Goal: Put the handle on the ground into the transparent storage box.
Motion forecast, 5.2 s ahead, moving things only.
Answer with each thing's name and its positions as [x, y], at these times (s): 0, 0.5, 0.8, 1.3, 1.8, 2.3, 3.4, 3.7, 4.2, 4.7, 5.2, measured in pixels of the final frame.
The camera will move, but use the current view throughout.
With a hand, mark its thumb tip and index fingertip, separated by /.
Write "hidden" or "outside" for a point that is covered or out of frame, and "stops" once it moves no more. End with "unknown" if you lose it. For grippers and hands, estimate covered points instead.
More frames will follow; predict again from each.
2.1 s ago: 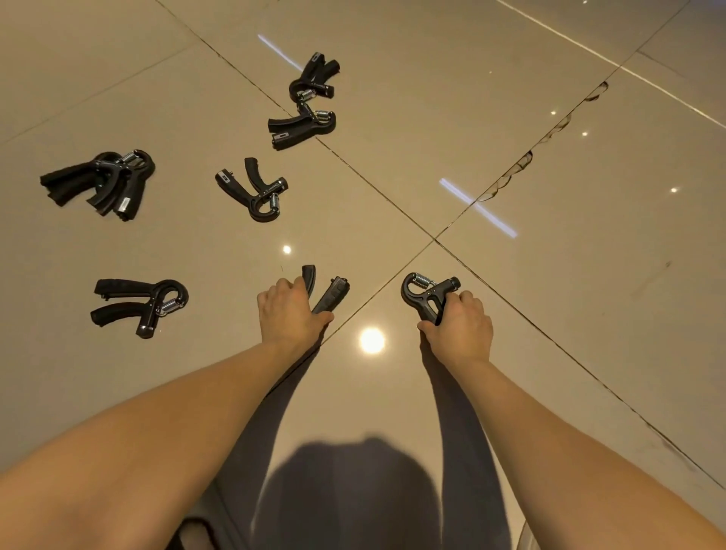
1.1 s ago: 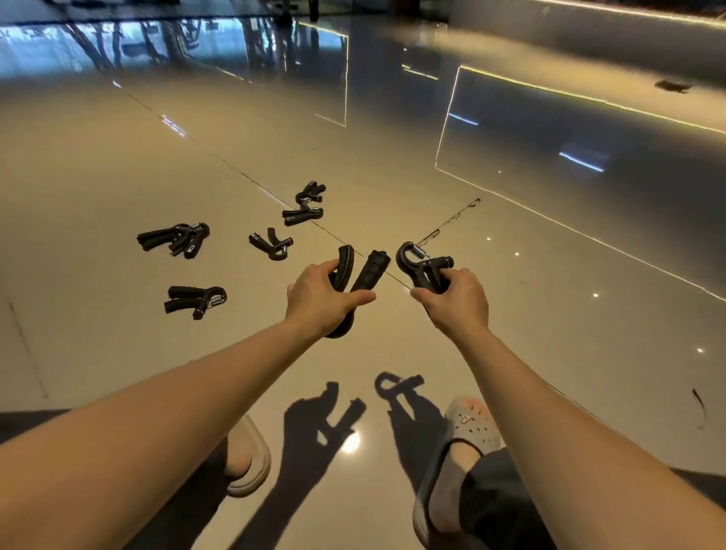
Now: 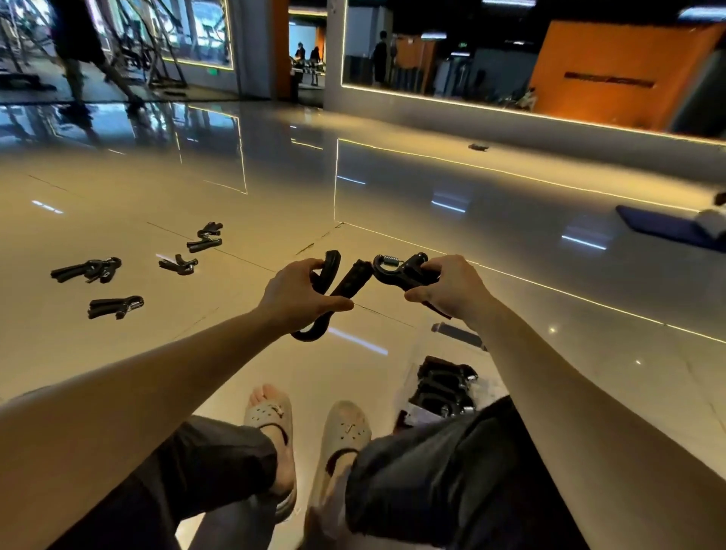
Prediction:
black hand grip strengthener: [329, 295] [418, 332] [427, 344] [435, 337] [417, 334] [418, 337] [412, 322] [414, 325] [421, 332] [424, 334] [427, 339]
black hand grip strengthener: [410, 276] [513, 334] [512, 352] [498, 338] [463, 352] [447, 377] [447, 342] [450, 346] [445, 372] [440, 381] [437, 407]
left hand: [355, 301]/[326, 262] [443, 343]/[419, 295] [451, 350]/[427, 315] [455, 344]/[443, 312] [434, 339]/[423, 307] [434, 341]/[425, 312] [427, 324]/[417, 299] [430, 328]/[419, 302] [437, 336]/[427, 309] [438, 338]/[430, 311] [440, 343]/[435, 316]
right hand: [404, 295]/[414, 274] [504, 356]/[512, 336] [504, 372]/[512, 356] [493, 357]/[499, 340] [461, 376]/[466, 356] [441, 399]/[452, 384] [434, 341]/[443, 336] [446, 354]/[454, 345] [454, 398]/[458, 359] [450, 406]/[446, 370] [449, 435]/[446, 398]

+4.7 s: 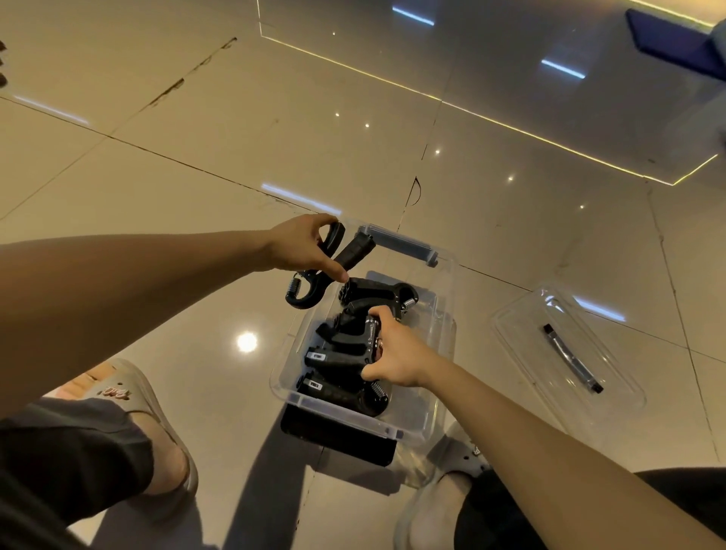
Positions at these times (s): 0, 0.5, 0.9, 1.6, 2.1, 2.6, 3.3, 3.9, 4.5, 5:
black hand grip strengthener: [327, 265] [332, 273] [330, 274] [329, 276] [340, 273] [367, 293] [383, 271] [374, 322] [365, 330] [360, 328]
black hand grip strengthener: [347, 349] [342, 384] [337, 380] [340, 381] stops
left hand: [347, 275]/[340, 219] [351, 284]/[348, 228] [349, 285]/[343, 227] [349, 285]/[343, 227] [359, 289]/[357, 224] [375, 269]/[367, 246] [364, 262]/[352, 266] [314, 326]/[331, 250] [304, 334]/[329, 252] [304, 332]/[327, 256]
right hand: [365, 372]/[365, 310] [363, 408]/[365, 347] [366, 400]/[365, 350] [359, 409]/[365, 349] [370, 330]/[388, 290] [399, 264]/[393, 267] [369, 279]/[388, 257] [371, 343]/[375, 296] [372, 347]/[367, 310] [368, 329]/[374, 299]

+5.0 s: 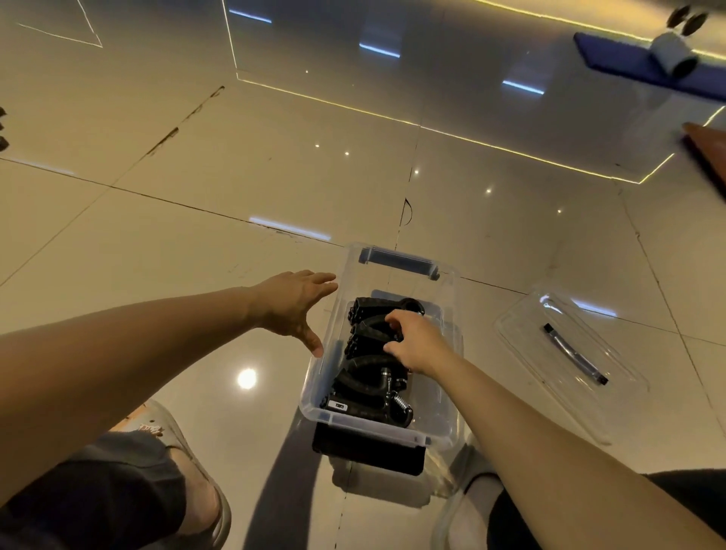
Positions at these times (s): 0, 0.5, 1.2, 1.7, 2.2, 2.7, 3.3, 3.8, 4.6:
left hand: [328, 352]/[339, 279] [120, 292]/[126, 253] outside outside outside outside outside outside outside
right hand: [384, 344]/[386, 315] [194, 269]/[200, 249] outside outside outside outside outside outside outside

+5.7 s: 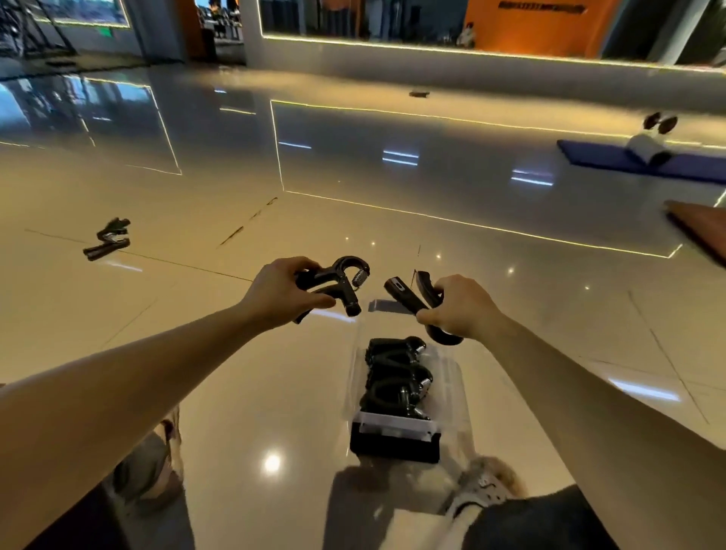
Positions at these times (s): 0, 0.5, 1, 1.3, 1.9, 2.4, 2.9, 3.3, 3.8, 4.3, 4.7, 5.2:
black hand grip strengthener: [332, 285] [387, 308] [406, 329] [404, 338] [405, 334] [405, 334] [405, 334] [405, 334] hidden hidden hidden hidden
black hand grip strengthener: [424, 306] [443, 301] [444, 301] [441, 305] [438, 297] [415, 286] [420, 293] [409, 304] [405, 333] [405, 337] [399, 336] hidden
left hand: [336, 298]/[322, 269] [386, 325]/[373, 307] [411, 337]/[399, 327] [405, 347]/[396, 330] [414, 305]/[407, 280] [404, 287]/[402, 285] [421, 302]/[406, 281] [409, 320]/[396, 297] [404, 341]/[395, 334] [408, 341]/[388, 318] [367, 303]/[352, 290] [138, 297]/[124, 291]
right hand: [413, 318]/[430, 301] [436, 310]/[449, 301] [439, 309]/[447, 302] [436, 312]/[444, 305] [434, 305]/[439, 298] [428, 286]/[424, 285] [436, 280]/[434, 280] [434, 301]/[437, 296] [438, 334]/[440, 316] [441, 330]/[443, 305] [399, 302]/[404, 280] [190, 282]/[203, 266]

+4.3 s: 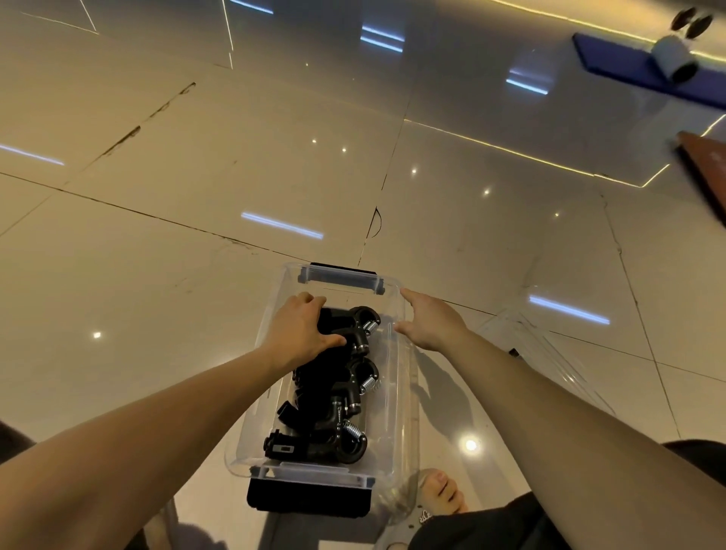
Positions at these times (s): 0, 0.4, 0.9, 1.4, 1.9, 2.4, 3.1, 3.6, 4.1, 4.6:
left hand: [347, 337]/[323, 298] [272, 307]/[253, 276] outside outside outside outside outside outside outside outside
right hand: [393, 323]/[402, 284] [328, 300]/[342, 259] outside outside outside outside outside outside outside outside

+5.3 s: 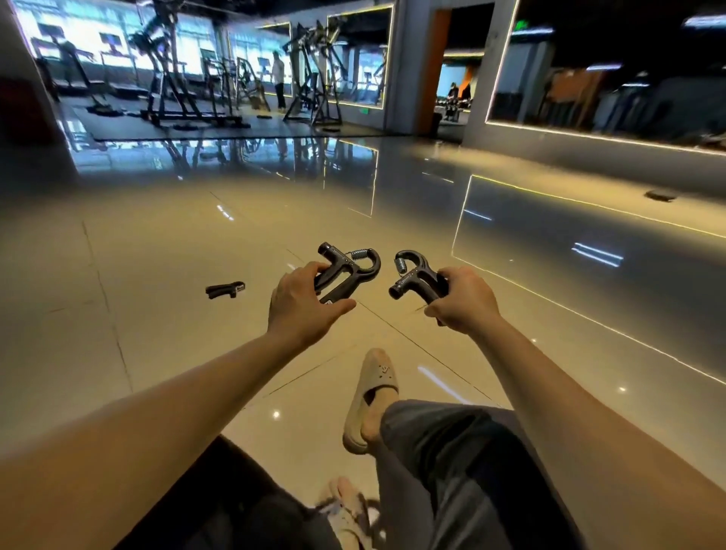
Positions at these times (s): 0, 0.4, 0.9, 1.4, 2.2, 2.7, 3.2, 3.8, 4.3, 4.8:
black hand grip strengthener: [345, 273] [457, 367] [629, 513] outside outside outside outside outside stops
black hand grip strengthener: [420, 281] [562, 386] outside outside outside outside outside outside outside outside
left hand: [355, 299]/[329, 269] [469, 402]/[430, 351] outside/[575, 471] outside outside outside outside outside outside outside
right hand: [425, 311]/[431, 288] [593, 445]/[593, 395] outside outside outside outside outside outside outside outside

